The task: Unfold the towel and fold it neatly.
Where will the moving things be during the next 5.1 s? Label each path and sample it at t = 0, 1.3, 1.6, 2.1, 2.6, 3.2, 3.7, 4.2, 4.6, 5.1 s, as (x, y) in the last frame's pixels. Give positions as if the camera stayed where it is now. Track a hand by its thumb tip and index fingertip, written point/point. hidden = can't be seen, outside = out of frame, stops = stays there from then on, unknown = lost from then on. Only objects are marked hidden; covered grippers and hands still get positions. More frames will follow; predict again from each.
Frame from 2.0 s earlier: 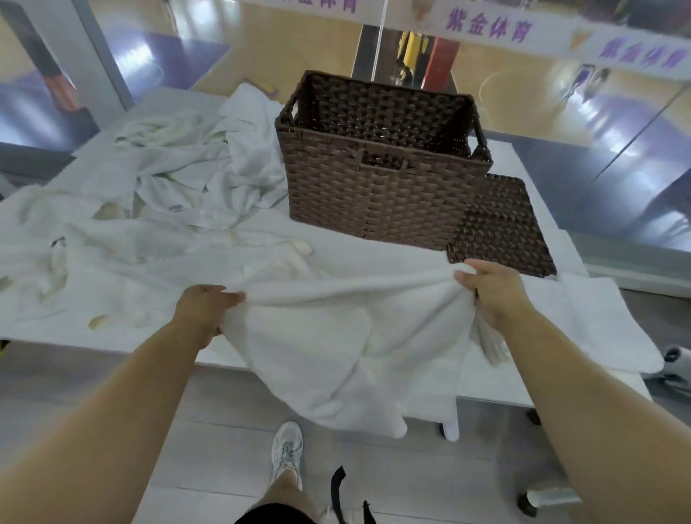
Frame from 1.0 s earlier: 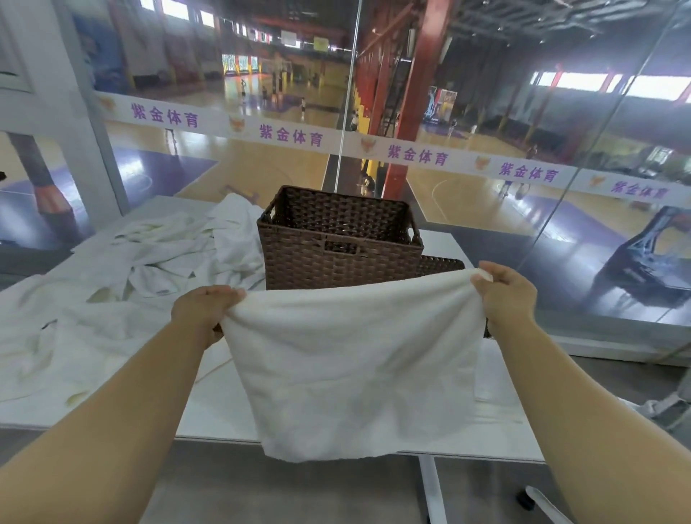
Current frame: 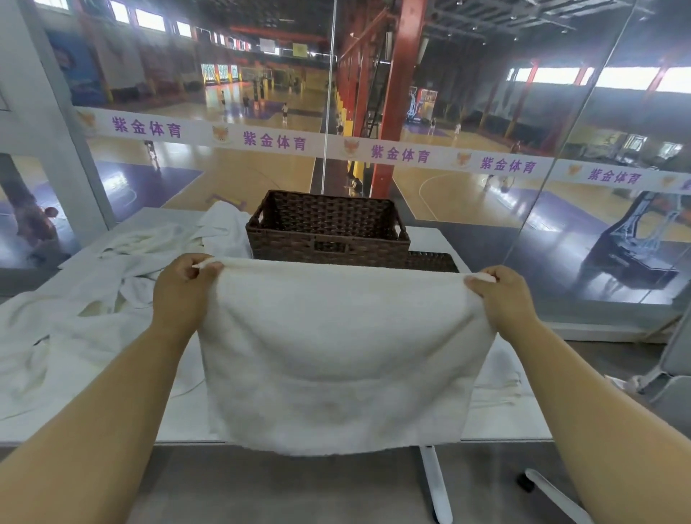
white towel: (340, 354) (327, 359) (326, 369) (328, 365) (328, 364) (328, 362) (329, 349) (327, 361) stops
left hand: (217, 260)/(217, 259) (278, 323)/(279, 318) (288, 378)/(284, 376) (284, 385)/(290, 370) (290, 429)/(299, 404) (288, 413)/(289, 417) (260, 344)/(278, 345) (238, 426)/(256, 413) (247, 469)/(252, 433) (256, 431)/(261, 432)
right hand: (468, 275)/(473, 280) (390, 325)/(391, 329) (373, 388)/(377, 374) (371, 391)/(376, 372) (371, 430)/(368, 407) (374, 439)/(373, 416) (415, 366)/(399, 358) (405, 431)/(392, 431) (384, 474)/(388, 448) (409, 430)/(397, 425)

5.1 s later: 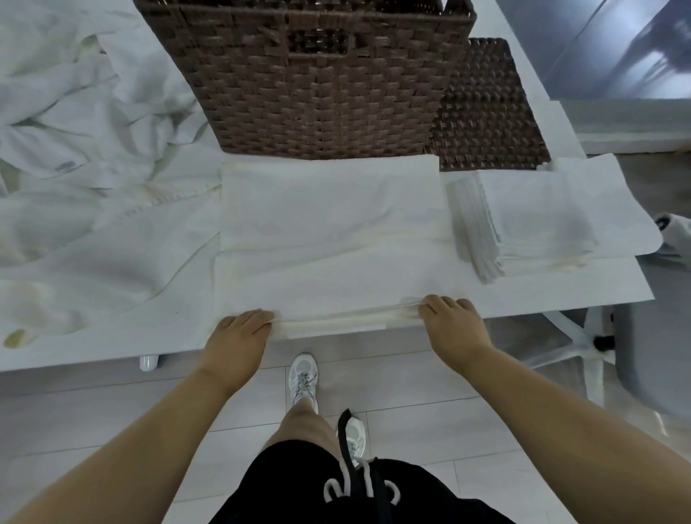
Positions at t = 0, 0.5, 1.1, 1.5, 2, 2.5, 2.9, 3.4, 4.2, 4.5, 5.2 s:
white towel: (337, 246) (348, 212) (403, 233) (384, 269) (355, 184) (350, 110) (350, 281) (353, 256) (345, 239) (346, 234) (341, 228)
left hand: (256, 337)/(264, 332) (231, 242)/(227, 240) (153, 29)/(123, 37) (117, 143)/(126, 103) (132, 29)/(130, 9) (144, 100)/(147, 94) (222, 328)/(231, 323) (232, 225)/(251, 213) (284, 195)/(278, 195) (285, 188)/(282, 186) (279, 191)/(276, 187)
right hand: (443, 321)/(426, 312) (485, 227)/(464, 212) outside (640, 136)/(653, 117) (553, 39)/(565, 28) (533, 87)/(523, 91) (455, 302)/(454, 298) (455, 218)/(446, 219) (412, 206)/(412, 201) (412, 191)/(417, 189) (402, 181)/(407, 181)

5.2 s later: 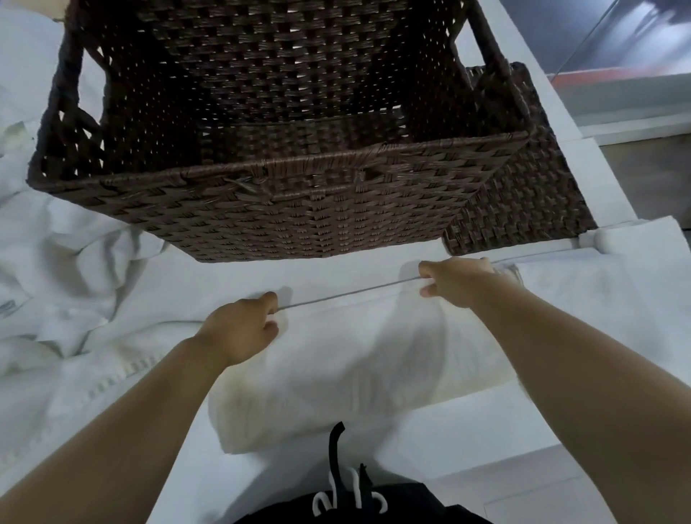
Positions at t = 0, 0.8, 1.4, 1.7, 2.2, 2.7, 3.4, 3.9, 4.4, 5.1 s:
white towel: (356, 359) (362, 379) (384, 403) (401, 407) (424, 419) (472, 456) (481, 458) (429, 399) (451, 358) (444, 346)
left hand: (274, 317)/(270, 312) (332, 353)/(318, 338) (359, 399)/(328, 408) (368, 423)/(349, 440) (380, 460)/(356, 444) (440, 490)/(409, 415) (424, 406)/(383, 370) (365, 445)/(351, 428) (359, 465)/(343, 449) outside/(142, 513)
right hand: (425, 285)/(429, 277) (420, 363)/(397, 326) (414, 411)/(431, 362) (443, 415)/(472, 368) (469, 439)/(482, 421) (536, 463)/(538, 378) (543, 378)/(546, 335) (449, 433)/(439, 391) (469, 392)/(457, 352) (264, 450)/(261, 399)

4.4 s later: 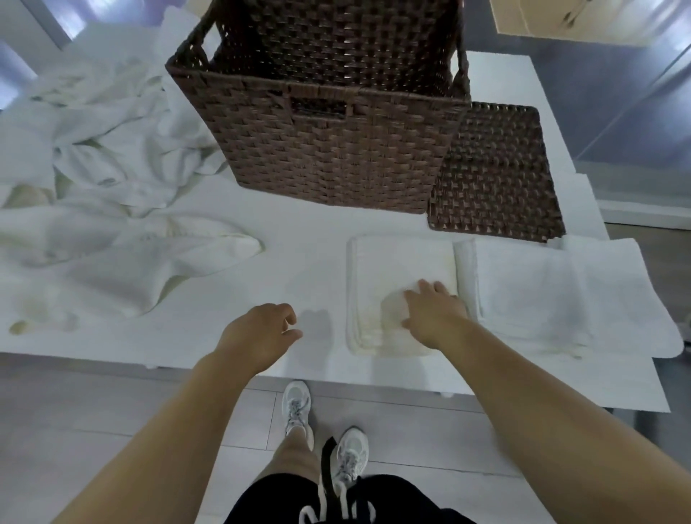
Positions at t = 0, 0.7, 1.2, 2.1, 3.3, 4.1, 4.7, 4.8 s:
white towel: (402, 294) (422, 296) stops
white towel: (113, 265) (113, 265) (120, 267) (184, 276) (232, 290) (234, 277) (225, 264) (217, 262)
left hand: (301, 325)/(294, 318) (148, 315)/(146, 313) (58, 277)/(50, 256) (112, 240)/(110, 247) (167, 261)/(161, 259) (152, 254)/(146, 257) (45, 199)/(37, 174) (6, 199)/outside
right hand: (406, 317)/(408, 290) (238, 290)/(248, 267) (124, 237)/(132, 201) (235, 198)/(253, 192) (257, 313)/(274, 291) (300, 288)/(304, 301) (338, 203)/(333, 228) (342, 195)/(343, 223)

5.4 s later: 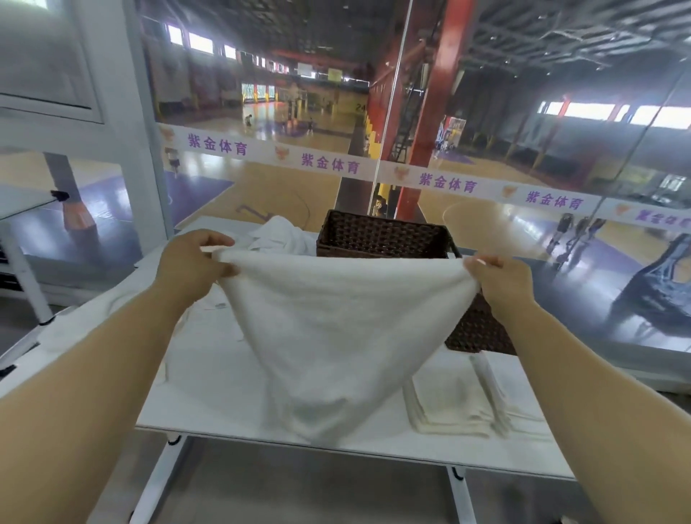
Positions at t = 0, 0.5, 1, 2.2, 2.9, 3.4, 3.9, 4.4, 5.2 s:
white towel: (340, 335) (335, 359) (332, 376) (317, 380) (311, 357) (316, 364) (322, 367) (324, 369) (325, 345)
left hand: (236, 268)/(234, 244) (221, 270)/(218, 269) (213, 297)/(214, 279) (234, 322)/(229, 325) (271, 314)/(271, 308) (276, 399)/(274, 400) (275, 446)/(281, 424) (261, 452)/(281, 431) (282, 308)/(291, 312)
right hand: (465, 256)/(470, 255) (475, 270)/(478, 272) (467, 303)/(467, 291) (412, 344)/(415, 345) (377, 331)/(387, 324) (349, 406)/(353, 388) (352, 421)/(357, 397) (362, 477)/(350, 443) (396, 328)/(384, 324)

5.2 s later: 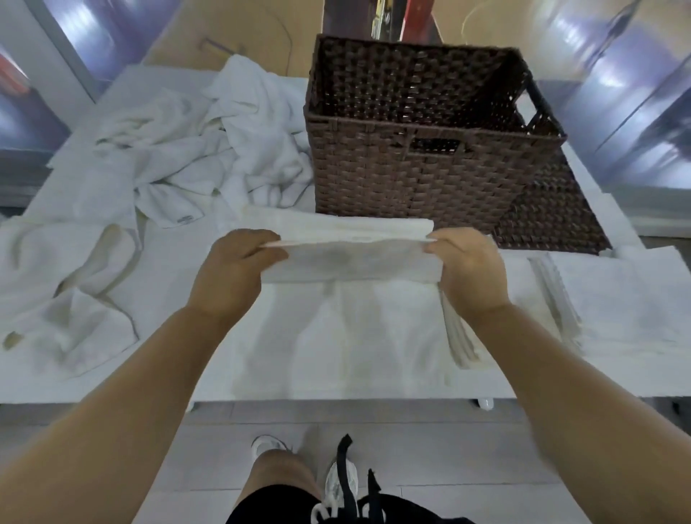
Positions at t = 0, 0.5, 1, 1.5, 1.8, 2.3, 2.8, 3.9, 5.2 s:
white towel: (340, 297) (339, 300) (337, 305) (341, 280) (350, 234) (333, 330) (345, 199) (320, 336) (327, 308)
left hand: (264, 249)/(280, 249) (274, 407)/(276, 383) (274, 390)/(276, 389) (260, 292)/(256, 289) (230, 165)/(226, 160) (185, 161)/(176, 172) (147, 140)/(175, 134) (246, 309)/(252, 301) (296, 263)/(292, 255)
right hand: (448, 259)/(428, 251) (415, 415)/(408, 389) (416, 418)/(414, 396) (436, 288)/(432, 287) (474, 177)/(474, 187) (528, 230)/(511, 205) (503, 162)/(514, 124) (389, 310)/(384, 294) (394, 278)/(400, 267)

